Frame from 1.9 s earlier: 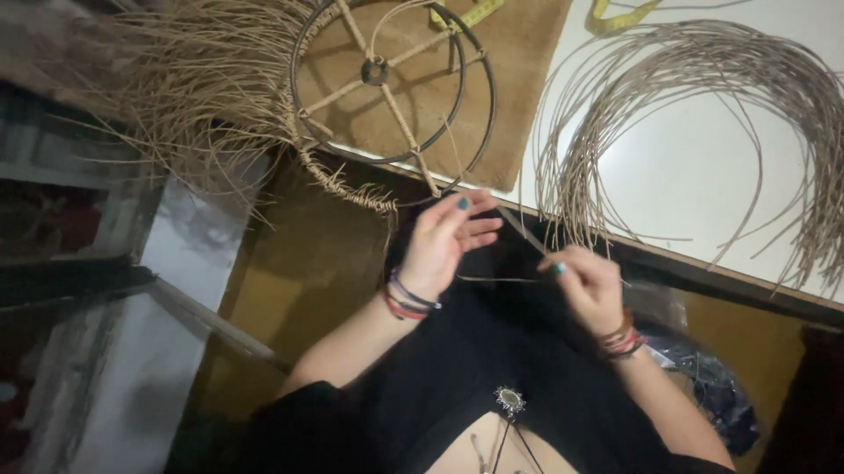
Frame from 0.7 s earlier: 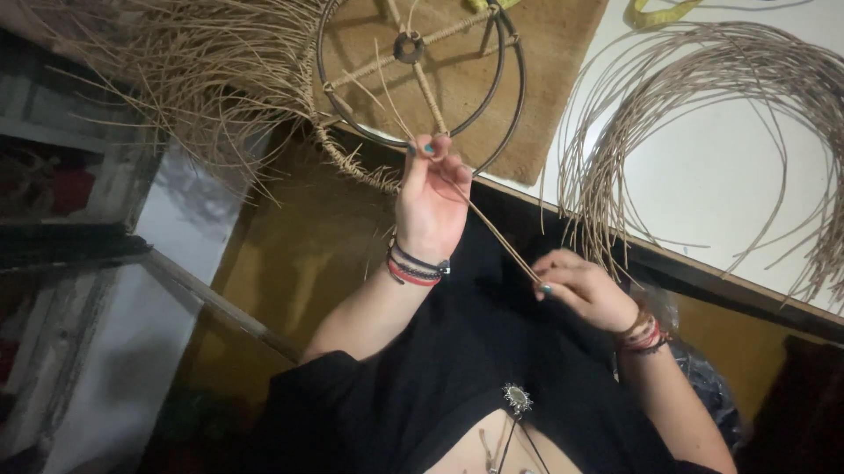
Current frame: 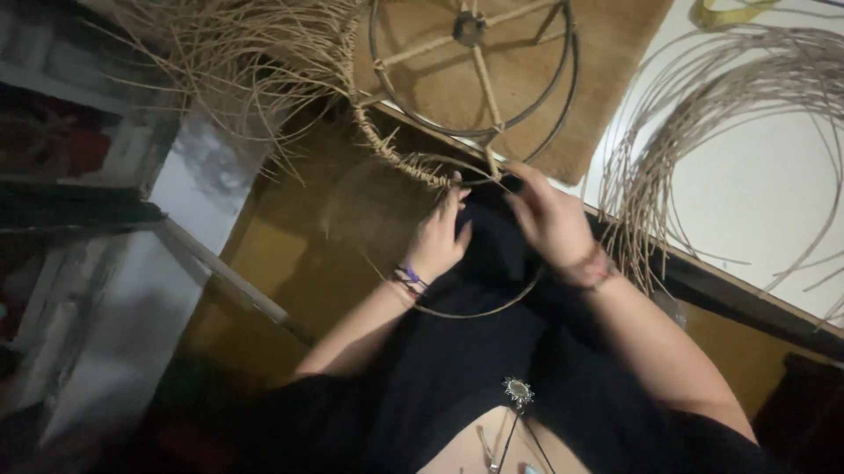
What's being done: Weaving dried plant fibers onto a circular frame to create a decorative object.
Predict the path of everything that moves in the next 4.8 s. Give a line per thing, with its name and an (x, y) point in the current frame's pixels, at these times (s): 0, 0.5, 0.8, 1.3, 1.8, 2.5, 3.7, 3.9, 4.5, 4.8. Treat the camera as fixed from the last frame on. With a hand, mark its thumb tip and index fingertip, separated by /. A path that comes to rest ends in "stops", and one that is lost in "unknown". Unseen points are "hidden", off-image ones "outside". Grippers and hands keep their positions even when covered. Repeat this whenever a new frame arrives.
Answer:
thin tan fiber strand: (508, 303) (492, 209) (485, 201) (489, 201) (469, 217) (461, 187) (430, 210) (423, 203) (442, 189) (442, 189)
left hand: (468, 223)/(458, 177) (461, 225)/(462, 227) (475, 214)/(484, 216) (475, 190)/(473, 187) (453, 238)/(465, 183) (379, 108)/(390, 142) (421, 243)/(404, 263) (409, 236)/(401, 242) (496, 237)/(516, 229) (619, 237)/(641, 236)
right hand: (511, 199)/(508, 169) (491, 208)/(493, 185) (489, 234)/(486, 227) (507, 201)/(498, 205) (488, 205)/(476, 209) (485, 224)/(491, 225) (453, 189)/(464, 183) (442, 190)/(468, 186) (590, 198)/(581, 187) (678, 162)/(670, 152)

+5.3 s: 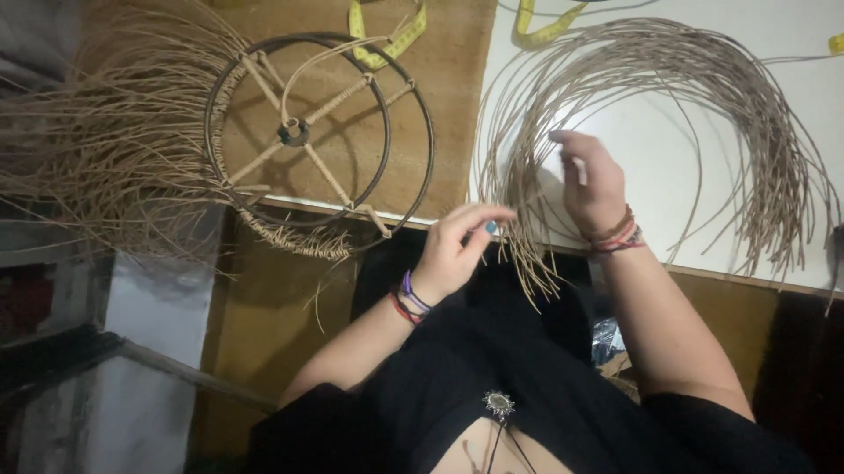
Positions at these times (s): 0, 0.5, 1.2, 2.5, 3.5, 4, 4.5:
thin tan fiber strand: hidden (691, 149) (513, 330) (419, 298) (365, 256) (359, 267) (359, 274)
left hand: (491, 224)/(513, 211) (545, 138)/(567, 131) (501, 183)/(526, 172) (333, 220)/(346, 205) (388, 264)/(356, 226) (379, 308)/(385, 307) (303, 246)/(327, 218)
right hand: (569, 152)/(559, 152) (651, 195)/(633, 203) (581, 255)/(564, 263) (467, 316)/(465, 320) (368, 241)/(369, 241) (397, 301)/(388, 295) (392, 267)/(386, 263)

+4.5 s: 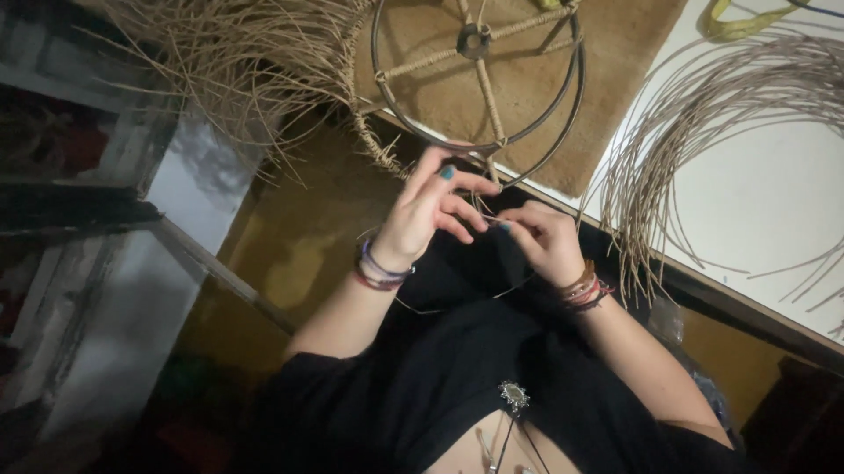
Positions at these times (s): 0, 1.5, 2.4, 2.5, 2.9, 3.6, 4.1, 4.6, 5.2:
thin tan fiber strand: (485, 216) (476, 195) (449, 216) (436, 210) (428, 201) hidden hidden hidden hidden
thin tan fiber strand: hidden hidden hidden hidden hidden hidden (687, 166) (634, 237) (633, 313)
left hand: (450, 167)/(468, 148) (392, 110)/(401, 145) (460, 262)/(436, 269) (441, 263)/(419, 270) (381, 256)/(412, 234) (624, 172)/(619, 145) (698, 157)/(666, 167) (581, 84)/(607, 107) (636, 202)/(670, 193)
right hand: (503, 222)/(497, 216) (498, 229)/(505, 240) (469, 199)/(468, 187) (460, 197)/(466, 190) (462, 195)/(467, 186) (683, 165)/(678, 151) (707, 149)/(690, 138) (750, 241)/(727, 244) (646, 275)/(632, 268)

